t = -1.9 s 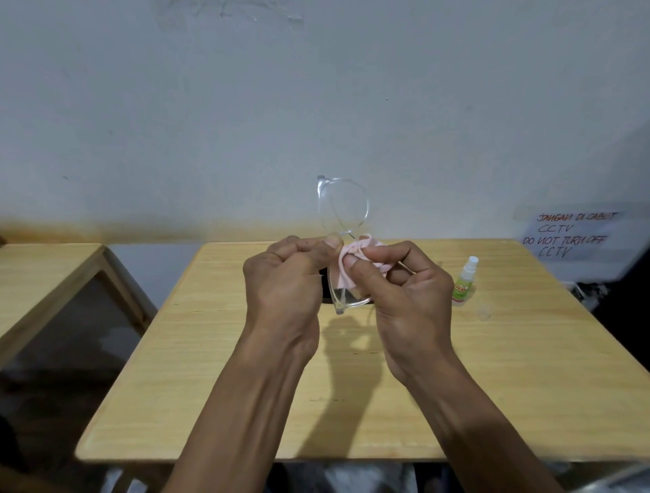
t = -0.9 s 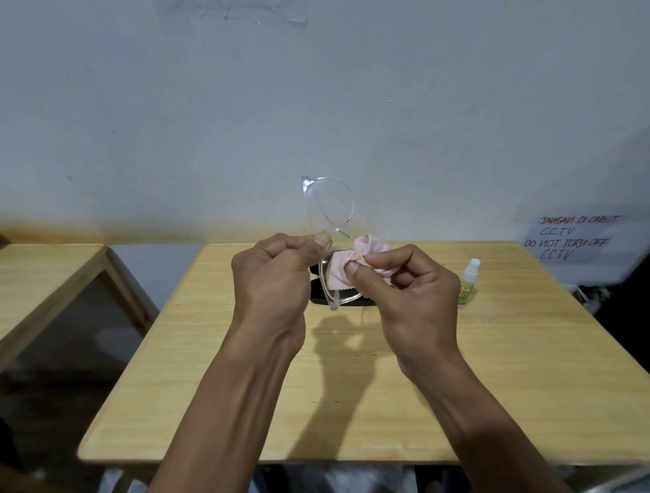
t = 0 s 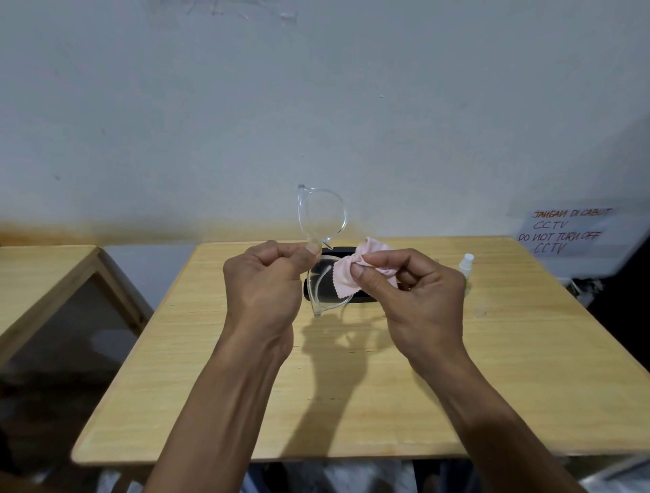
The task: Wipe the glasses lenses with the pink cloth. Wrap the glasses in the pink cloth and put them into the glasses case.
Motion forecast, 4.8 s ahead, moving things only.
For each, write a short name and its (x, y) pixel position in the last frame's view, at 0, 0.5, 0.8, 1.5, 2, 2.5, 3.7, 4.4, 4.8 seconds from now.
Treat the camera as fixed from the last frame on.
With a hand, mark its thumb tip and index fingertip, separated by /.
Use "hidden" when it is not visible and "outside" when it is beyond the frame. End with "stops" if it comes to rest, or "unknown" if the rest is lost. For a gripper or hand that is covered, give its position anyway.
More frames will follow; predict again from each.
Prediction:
clear-framed glasses: (324, 249) (289, 313) (271, 331) (285, 321) stops
pink cloth: (363, 267) (421, 267) (416, 284) (395, 299) (403, 307) (371, 317) (356, 313) (438, 286) (400, 302)
left hand: (316, 248)/(313, 256) (279, 318)/(278, 319) (272, 335)/(271, 335) (337, 320)/(331, 302) (390, 307)/(385, 278) (373, 275)/(375, 288) (358, 272)/(359, 278) (368, 262)/(368, 264) (411, 257)/(408, 272)
right hand: (355, 270)/(366, 264) (415, 267)/(423, 259) (409, 283)/(418, 274) (393, 298)/(395, 289) (403, 298)/(396, 286) (382, 311)/(384, 279) (373, 257)/(366, 266) (440, 226)/(433, 234) (419, 230)/(413, 235)

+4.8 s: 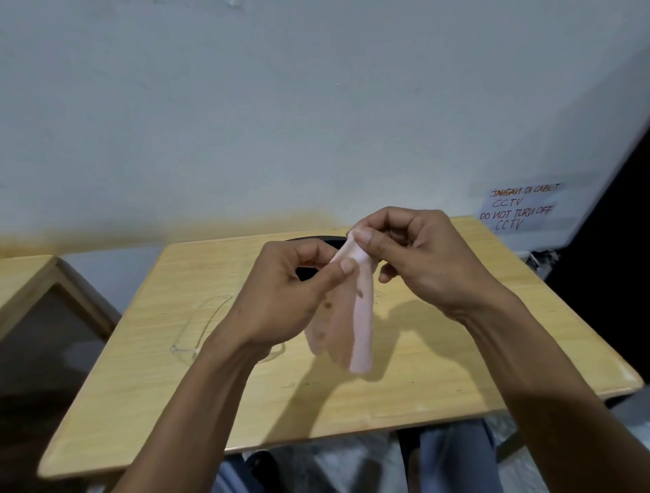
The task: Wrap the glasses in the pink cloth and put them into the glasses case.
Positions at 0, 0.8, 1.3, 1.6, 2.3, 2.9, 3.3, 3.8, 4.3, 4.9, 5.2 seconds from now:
pink cloth: (343, 305) (331, 284) (337, 315) (341, 305) (341, 312) (342, 315) (342, 316) (347, 318) (356, 281) (364, 336) (366, 344)
left hand: (351, 260)/(350, 275) (308, 251)/(310, 251) (327, 289)/(315, 291) (319, 292)/(302, 302) (318, 300)/(308, 300) (303, 285)/(302, 277) (300, 290)/(287, 266) (303, 299)/(295, 297) (318, 258)/(309, 260) (334, 376)/(330, 383) (333, 380)/(334, 386)
right hand: (357, 234)/(353, 239) (347, 251)/(347, 252) (348, 259)/(348, 261) (381, 255)/(385, 251) (397, 262)/(398, 266) (394, 273)/(394, 275) (394, 274)/(395, 276) (398, 283)/(399, 284) (403, 238)/(407, 244) (420, 372)/(418, 368) (424, 378)/(418, 372)

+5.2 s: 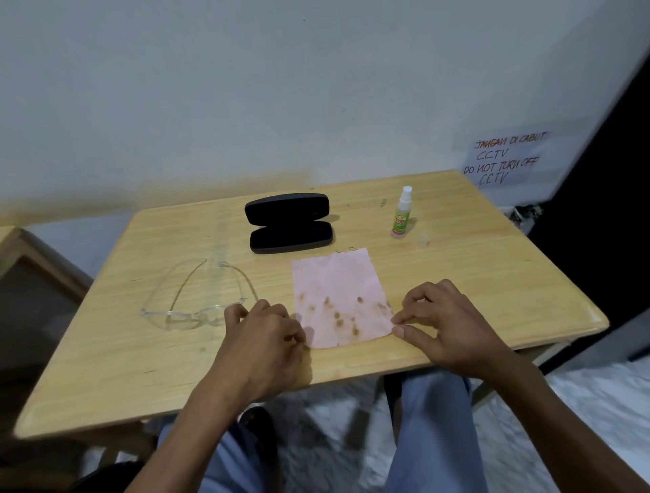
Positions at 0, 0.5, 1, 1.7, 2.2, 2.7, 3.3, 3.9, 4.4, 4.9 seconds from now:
clear-framed glasses: (197, 304) (197, 304) (204, 305) (337, 280) (342, 287) stops
left hand: (304, 334)/(307, 340) (196, 275)/(194, 282) (153, 280)/(155, 298) (295, 274)/(294, 271) (302, 281)/(300, 288) (292, 299)/(288, 271) (290, 256)/(290, 262) (293, 264)/(295, 273) (291, 290)/(294, 300) (272, 300)/(269, 304)
right hand: (396, 328)/(392, 323) (301, 282)/(303, 292) (227, 271)/(247, 291) (378, 261)/(377, 263) (377, 271)/(376, 269) (379, 269)/(377, 258) (361, 248)/(363, 247) (371, 251)/(373, 258) (382, 276)/(380, 285) (400, 300)/(399, 297)

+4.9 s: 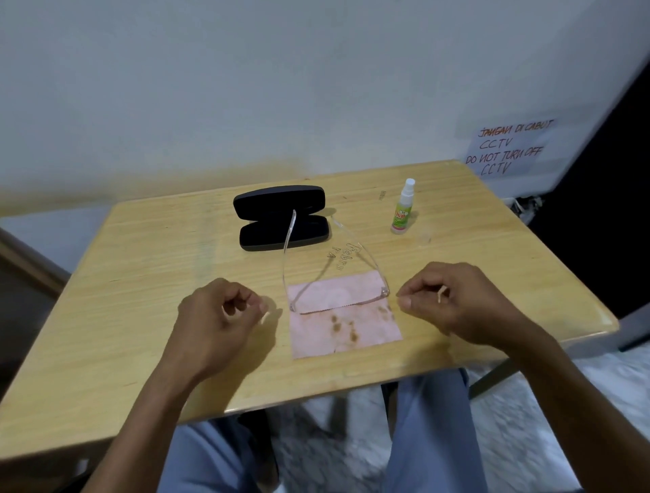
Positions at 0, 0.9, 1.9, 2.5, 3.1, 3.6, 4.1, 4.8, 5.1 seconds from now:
pink cloth: (342, 313) (338, 294) stops
left hand: (264, 304)/(261, 309) (290, 298)/(288, 301) (256, 292)/(254, 285) (288, 276)/(290, 280) (295, 277)/(297, 281) (329, 285)/(325, 292) (310, 302)/(305, 281) (306, 300)/(301, 292) (302, 302)/(299, 294)
right hand: (402, 303)/(401, 301) (385, 281)/(390, 279) (390, 279)/(397, 269) (374, 271)/(370, 267) (347, 291)/(346, 289) (386, 292)/(387, 260) (369, 298)/(364, 276) (373, 298)/(375, 289) (372, 295)/(375, 289)

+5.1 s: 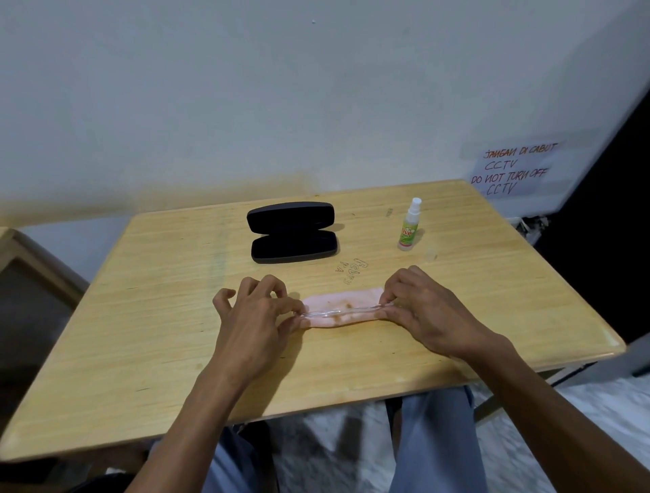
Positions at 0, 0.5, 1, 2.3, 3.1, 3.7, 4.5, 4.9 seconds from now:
clear-framed glasses: (345, 309) (328, 304) (326, 304) (293, 245) (293, 243) (293, 242) (293, 242) hidden
pink cloth: (345, 308) (327, 303) (325, 302) (293, 244) (293, 243) (293, 244) (293, 244) hidden
black glasses case: (292, 233) (292, 233) (292, 233) (292, 233) (292, 233) (293, 232) (292, 238) (297, 248)
left hand: (310, 314)/(308, 307) (295, 310)/(293, 303) (292, 309)/(291, 303) (267, 246)/(265, 242) (265, 244)/(259, 235) (252, 198)/(252, 213) (255, 220)/(255, 223) (261, 243)/(260, 238)
right hand: (379, 309)/(382, 304) (362, 307)/(366, 298) (361, 308)/(360, 298) (320, 243)/(324, 237) (328, 239)/(330, 227) (324, 195)/(329, 208) (325, 214)/(324, 218) (329, 236)/(325, 233)

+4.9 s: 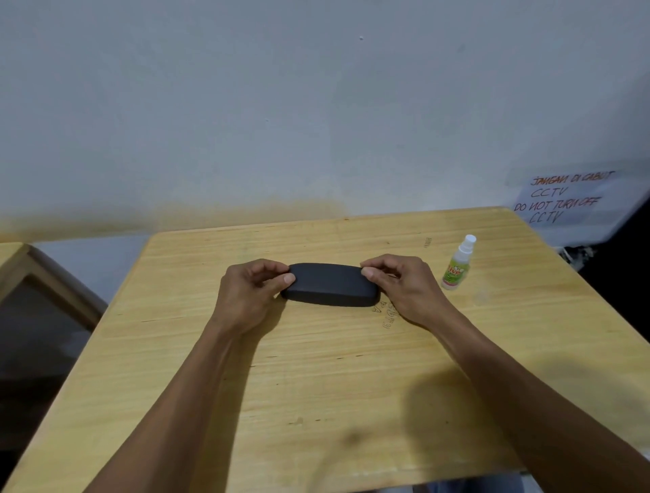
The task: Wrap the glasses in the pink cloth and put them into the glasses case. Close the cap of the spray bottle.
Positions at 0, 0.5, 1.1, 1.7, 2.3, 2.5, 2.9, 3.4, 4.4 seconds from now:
black glasses case: (330, 284) (329, 285) (331, 284) (309, 225) (307, 221) (307, 219) (315, 222) stops
clear spray bottle cap: (481, 297) (481, 297) (481, 297) (481, 297) (481, 297) (481, 297) (481, 297) (481, 297) (463, 252)
left hand: (291, 277)/(290, 271) (303, 305)/(294, 275) (311, 301)/(294, 272) (292, 235)/(278, 216) (292, 229)/(276, 211) (295, 232)/(280, 215) (407, 285)/(394, 265) (487, 268)/(469, 253) (465, 271)/(457, 262)
right hand: (366, 271)/(361, 267) (359, 299)/(363, 263) (352, 297)/(363, 262) (324, 231)/(336, 208) (323, 230)/(334, 205) (332, 233)/(341, 212) (476, 305)/(477, 302) (478, 300)/(480, 284) (463, 254)/(463, 240)

